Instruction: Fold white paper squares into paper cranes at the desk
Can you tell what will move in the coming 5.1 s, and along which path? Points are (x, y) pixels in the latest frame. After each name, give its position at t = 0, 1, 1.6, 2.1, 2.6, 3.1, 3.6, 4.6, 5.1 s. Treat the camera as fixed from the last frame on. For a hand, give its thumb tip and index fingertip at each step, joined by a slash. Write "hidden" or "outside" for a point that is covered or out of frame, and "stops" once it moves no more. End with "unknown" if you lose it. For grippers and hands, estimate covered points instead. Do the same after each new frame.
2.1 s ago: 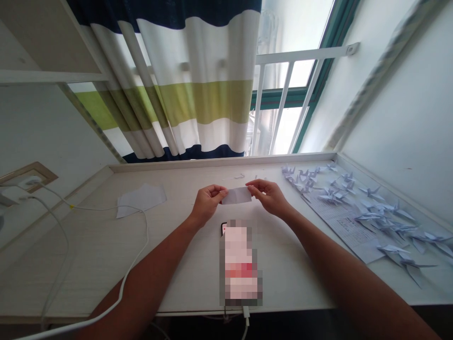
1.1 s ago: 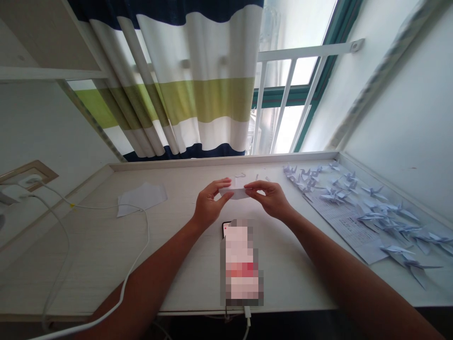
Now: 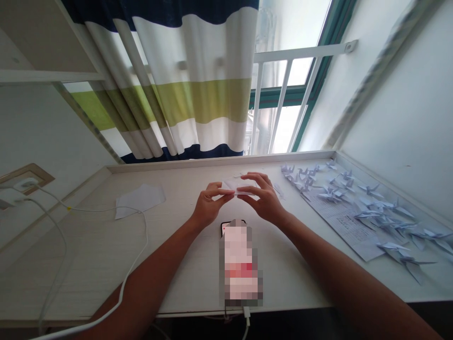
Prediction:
small white folded paper square: (234, 189) (238, 188) (240, 183) (239, 192) (235, 198) (234, 198) (235, 199) (235, 204) (233, 204)
left hand: (233, 195)/(234, 191) (234, 191)/(227, 194) (233, 193)/(229, 182) (229, 192)/(228, 191) (235, 198)/(233, 198) (234, 195)/(228, 193) (235, 195)/(234, 195) (233, 198)/(234, 200) (233, 199)/(234, 200)
right hand: (239, 195)/(236, 192) (241, 189)/(243, 175) (247, 185)/(248, 171) (248, 184)/(245, 181) (238, 197)/(235, 197) (233, 198)/(235, 191) (235, 195)/(236, 195) (236, 198)/(233, 199) (235, 198)/(232, 200)

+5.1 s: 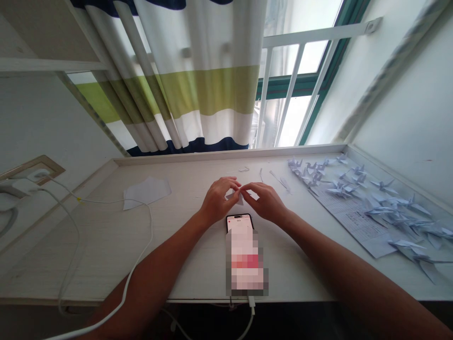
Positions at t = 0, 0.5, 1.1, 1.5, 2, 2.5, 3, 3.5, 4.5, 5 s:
left hand: (239, 192)/(240, 193) (241, 188)/(240, 185) (245, 193)/(242, 196) (246, 194)/(247, 200) (242, 186)/(244, 197) (243, 189)/(242, 195) (238, 191)/(232, 199) (234, 184)/(231, 193) (236, 199)/(241, 196) (236, 204)/(241, 204)
right hand: (241, 192)/(238, 193) (244, 187)/(242, 187) (243, 184)/(242, 186) (243, 186)/(245, 191) (242, 183)/(245, 190) (245, 181)/(247, 189) (246, 202)/(233, 192) (244, 196)/(237, 196) (245, 202)/(239, 199) (247, 202)/(240, 197)

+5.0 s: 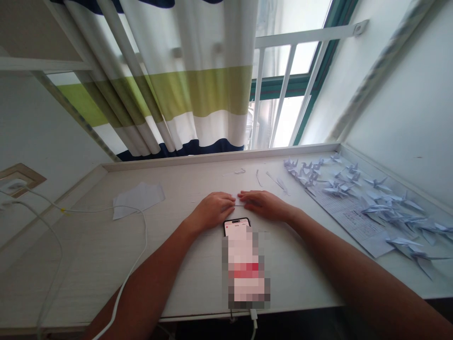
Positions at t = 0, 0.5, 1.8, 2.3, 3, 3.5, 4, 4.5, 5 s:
left hand: (234, 208)/(238, 207) (233, 204)/(231, 197) (235, 214)/(241, 212) (232, 213)/(241, 209) (232, 216)/(240, 215) (232, 216)/(240, 213) (228, 205)/(234, 202) (229, 209)/(233, 209) (229, 213)/(235, 211)
right hand: (244, 206)/(237, 200) (245, 198)/(239, 197) (244, 199)/(244, 203) (246, 196)/(243, 200) (247, 206)/(240, 207) (245, 204)/(243, 206) stops

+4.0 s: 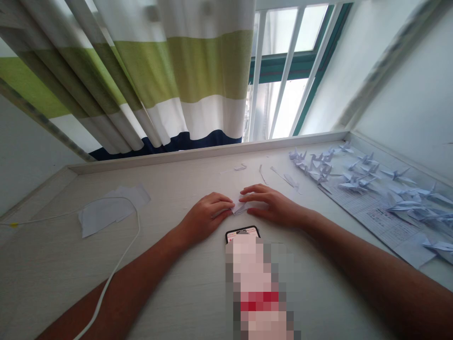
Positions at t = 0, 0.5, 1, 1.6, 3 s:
left hand: (230, 211)/(237, 207) (231, 216)/(237, 216) (231, 221)/(239, 218) stops
right hand: (249, 211)/(238, 202) (245, 207)/(241, 209) (248, 207)/(246, 212) (244, 202)/(243, 205) (254, 185)/(251, 184)

